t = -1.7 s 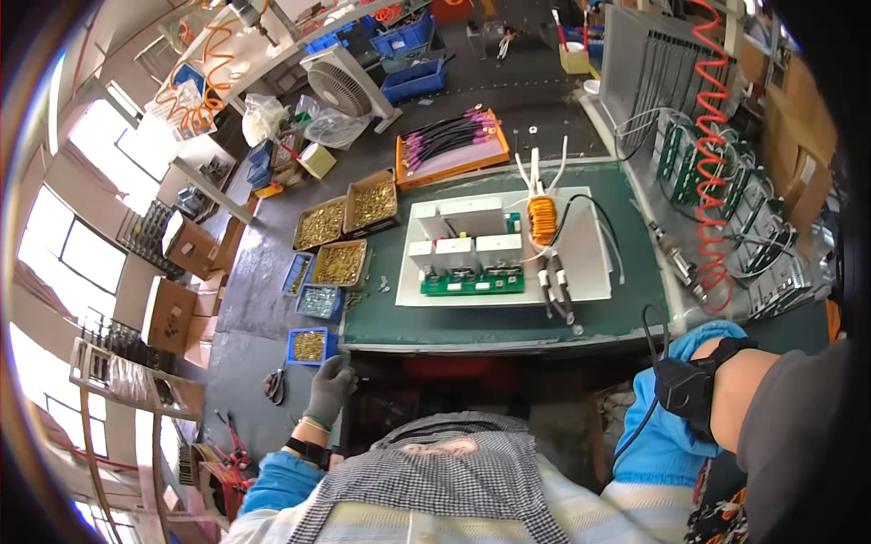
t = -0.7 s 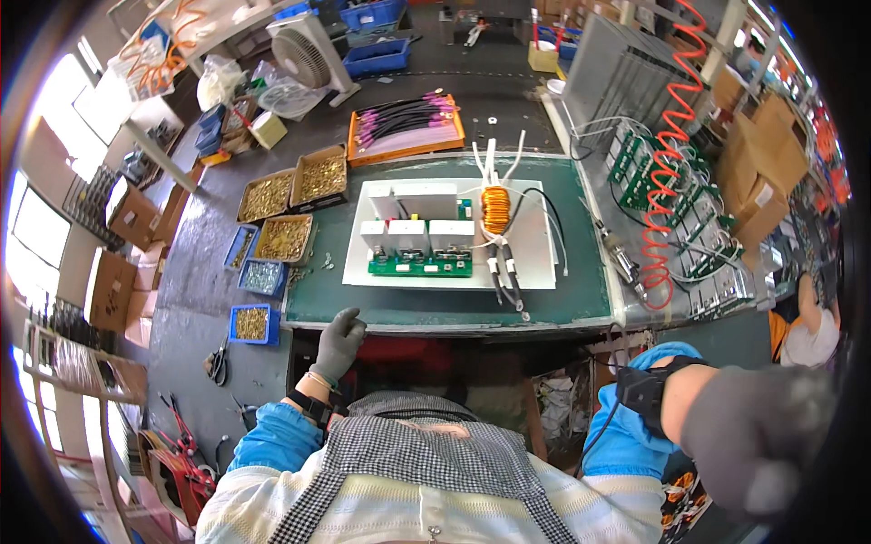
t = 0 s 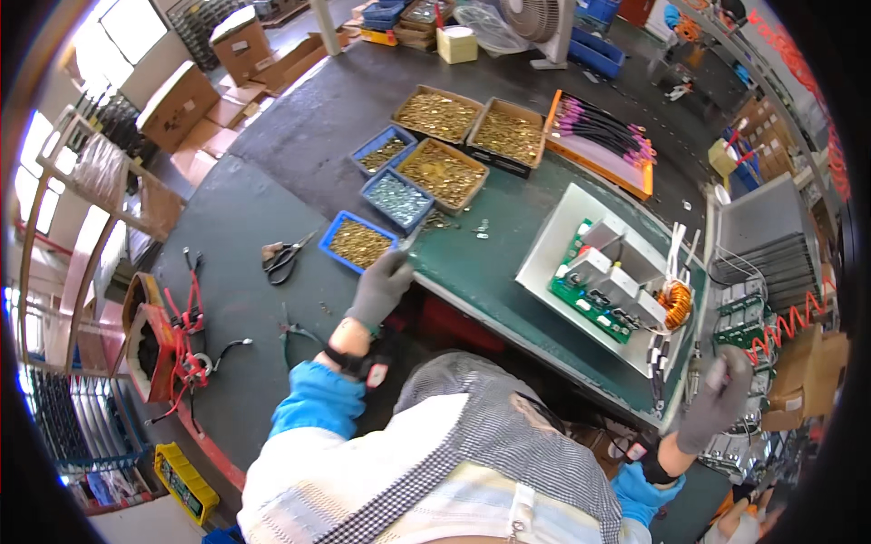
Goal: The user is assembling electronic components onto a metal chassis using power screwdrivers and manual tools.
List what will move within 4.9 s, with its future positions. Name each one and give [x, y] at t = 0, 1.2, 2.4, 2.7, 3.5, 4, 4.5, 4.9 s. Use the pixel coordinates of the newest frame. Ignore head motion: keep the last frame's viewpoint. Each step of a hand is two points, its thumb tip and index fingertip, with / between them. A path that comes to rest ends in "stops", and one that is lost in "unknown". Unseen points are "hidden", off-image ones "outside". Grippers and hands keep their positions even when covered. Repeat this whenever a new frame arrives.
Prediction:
orange and black electric screwdriver: hidden hidden hidden hidden [690, 496] [740, 464] [722, 424] [720, 368]
left hand: [410, 275]/[410, 266] [435, 437]/[431, 438] [381, 271]/[366, 261] [368, 254]/[333, 235] [360, 237]/[339, 235] [355, 236]/[343, 230] [340, 242]/[343, 238] [332, 234]/[338, 233]
right hand: [724, 363]/[727, 352] [735, 417]/[745, 412] [650, 504]/[668, 489] [649, 499]/[669, 489] [693, 497]/[706, 497] [725, 482]/[760, 428] [701, 465]/[745, 380] [736, 400]/[748, 330]

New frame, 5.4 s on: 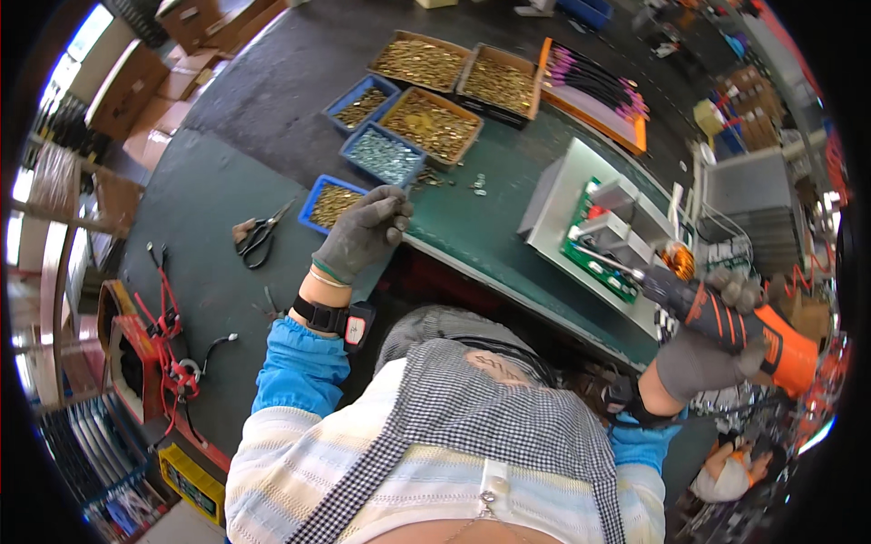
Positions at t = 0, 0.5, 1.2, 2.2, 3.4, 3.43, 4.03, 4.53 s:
orange and black electric screwdriver: [728, 324] [736, 359] [747, 336] [747, 329] [727, 329] [729, 326] [762, 339] [734, 330]
left hand: [387, 199]/[398, 190] [590, 253]/[577, 276] [651, 300]/[641, 286] [623, 300]/[626, 285] [593, 241]/[582, 218] [594, 241]/[582, 219] [559, 258]/[566, 247] [592, 288]/[599, 289]
right hand: [763, 348]/[765, 273] [762, 390]/[781, 314] [770, 339]/[765, 305] [767, 333]/[762, 300] [693, 325]/[723, 287] [693, 321]/[722, 283] [760, 358]/[746, 318] [748, 330]/[737, 295]

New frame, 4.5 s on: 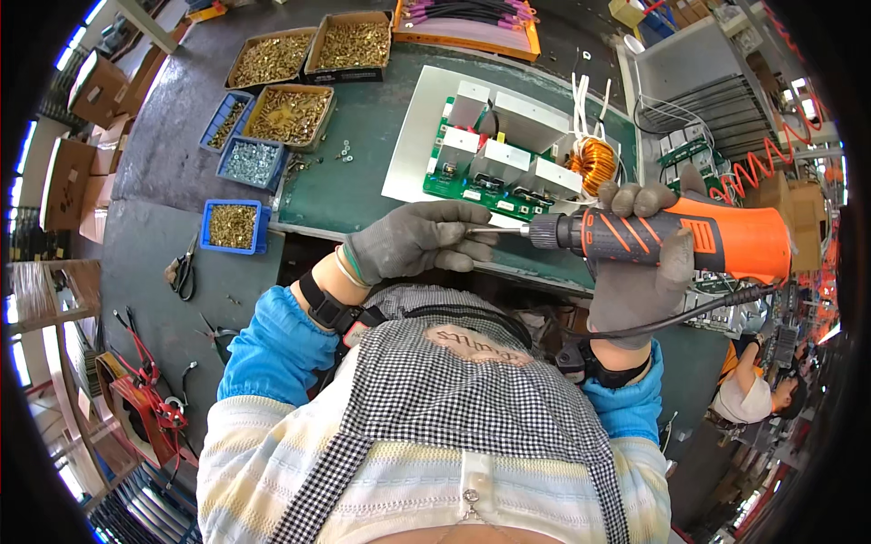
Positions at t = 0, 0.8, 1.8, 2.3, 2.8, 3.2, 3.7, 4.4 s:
orange and black electric screwdriver: [667, 237] [624, 243] [592, 179] [530, 109] [578, 138] [603, 186] [595, 199] [655, 230]
left hand: [462, 224]/[485, 221] [446, 244]/[453, 234] [414, 219]/[417, 206] [380, 215]/[389, 206] [377, 174]/[398, 195] [400, 175]/[421, 192] [407, 176]/[415, 215] [420, 232]/[421, 241]
right hand: [690, 234]/[663, 182] [630, 239]/[634, 168] [564, 161]/[589, 123] [453, 130]/[492, 70] [580, 141]/[573, 44] [621, 184]/[623, 110] [590, 185]/[599, 121] [635, 205]/[658, 169]

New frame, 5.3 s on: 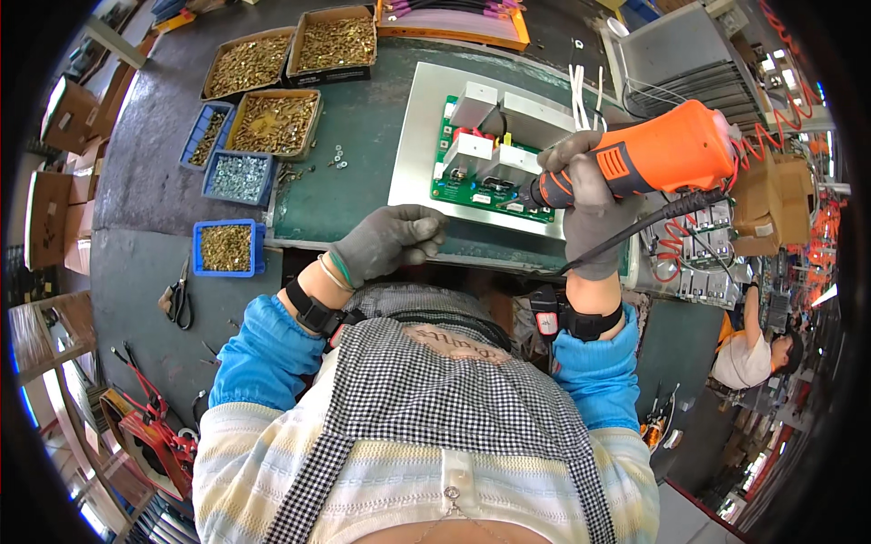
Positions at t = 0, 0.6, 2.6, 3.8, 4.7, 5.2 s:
orange and black electric screwdriver: [629, 163] [595, 191] [740, 176] [664, 118] [726, 114] [720, 106]
left hand: [434, 215]/[443, 224] [398, 195]/[417, 220] [183, 265]/[182, 262] [359, 87]/[376, 82] [501, 79]/[511, 117] [443, 75]/[456, 85]
right hand: [570, 157]/[590, 126] [591, 188]/[578, 119] [746, 178]/[722, 140] [616, 132]/[627, 80] [768, 128]/[727, 67] [735, 101]/[706, 50]

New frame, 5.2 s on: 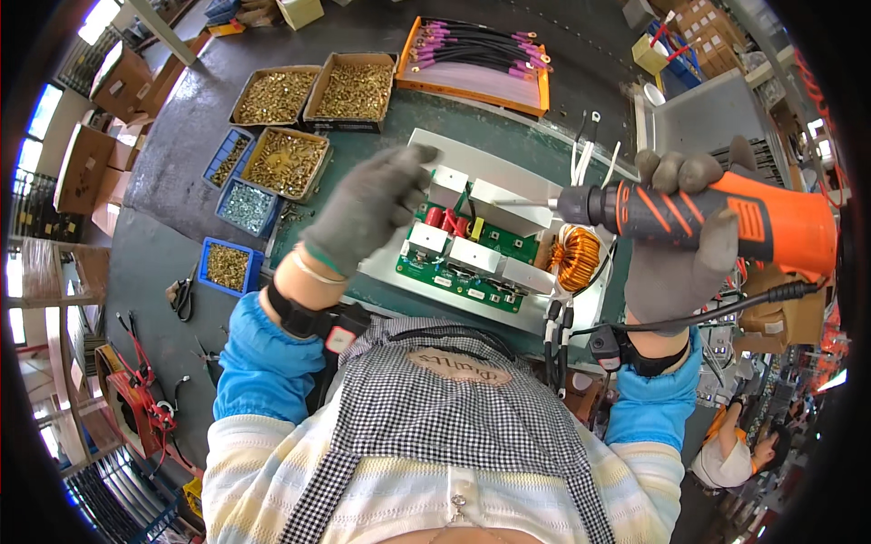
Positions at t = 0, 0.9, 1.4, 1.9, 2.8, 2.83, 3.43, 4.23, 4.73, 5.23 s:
orange and black electric screwdriver: [705, 219] [606, 218] [708, 223] [704, 261] [693, 223] [694, 222] [669, 208] [653, 184] [692, 136] [631, 109]
left hand: [409, 156]/[431, 162] [374, 179]/[393, 173] [451, 213]/[450, 195] [482, 241]/[478, 221] [491, 223]/[483, 205] [493, 222]/[483, 204] [404, 131]/[415, 129] [420, 132]/[430, 135] [427, 116]/[440, 146] [434, 128]/[449, 159]
right hand: [722, 217]/[705, 138] [526, 243]/[552, 169] [773, 290]/[727, 198] [738, 290]/[729, 162] [725, 213]/[708, 161] [726, 212]/[709, 160] [640, 202]/[668, 165] [593, 190]/[627, 133] [789, 150]/[746, 102] [669, 95]/[632, 49]

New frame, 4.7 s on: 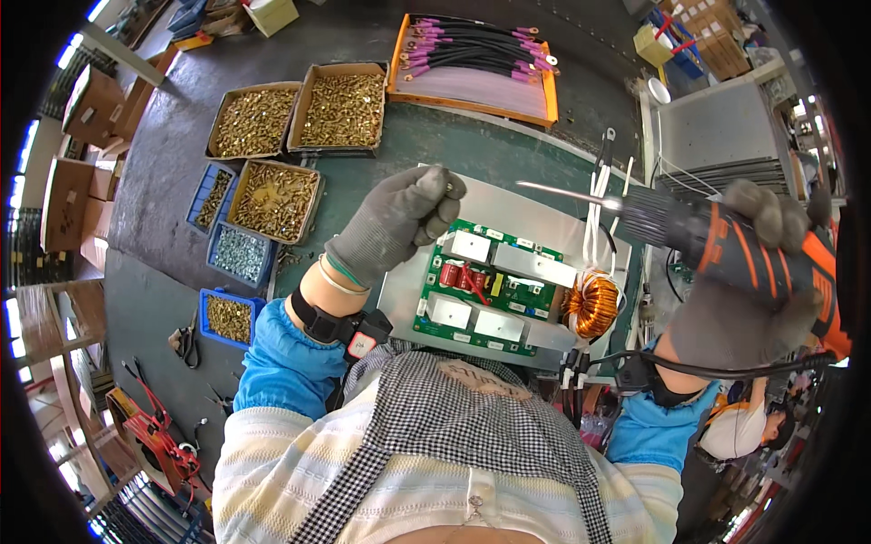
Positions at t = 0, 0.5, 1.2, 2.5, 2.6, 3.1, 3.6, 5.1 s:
orange and black electric screwdriver: [742, 252] [706, 275] [699, 240] [705, 226] [685, 227] [655, 216] [638, 214] [603, 162]
left hand: [440, 169]/[455, 197] [451, 187]/[467, 218] [455, 172]/[467, 204] [424, 196]/[434, 178] [425, 196]/[435, 182] [430, 174]/[442, 172] [435, 177]/[446, 178] [399, 184]/[416, 174]
right hand: [824, 308]/[803, 229] [754, 307]/[722, 174] [742, 262]/[726, 131] [705, 220]/[717, 150] [659, 231]/[684, 153] [615, 227]/[640, 157] [582, 233]/[595, 172] [578, 153]/[596, 89]

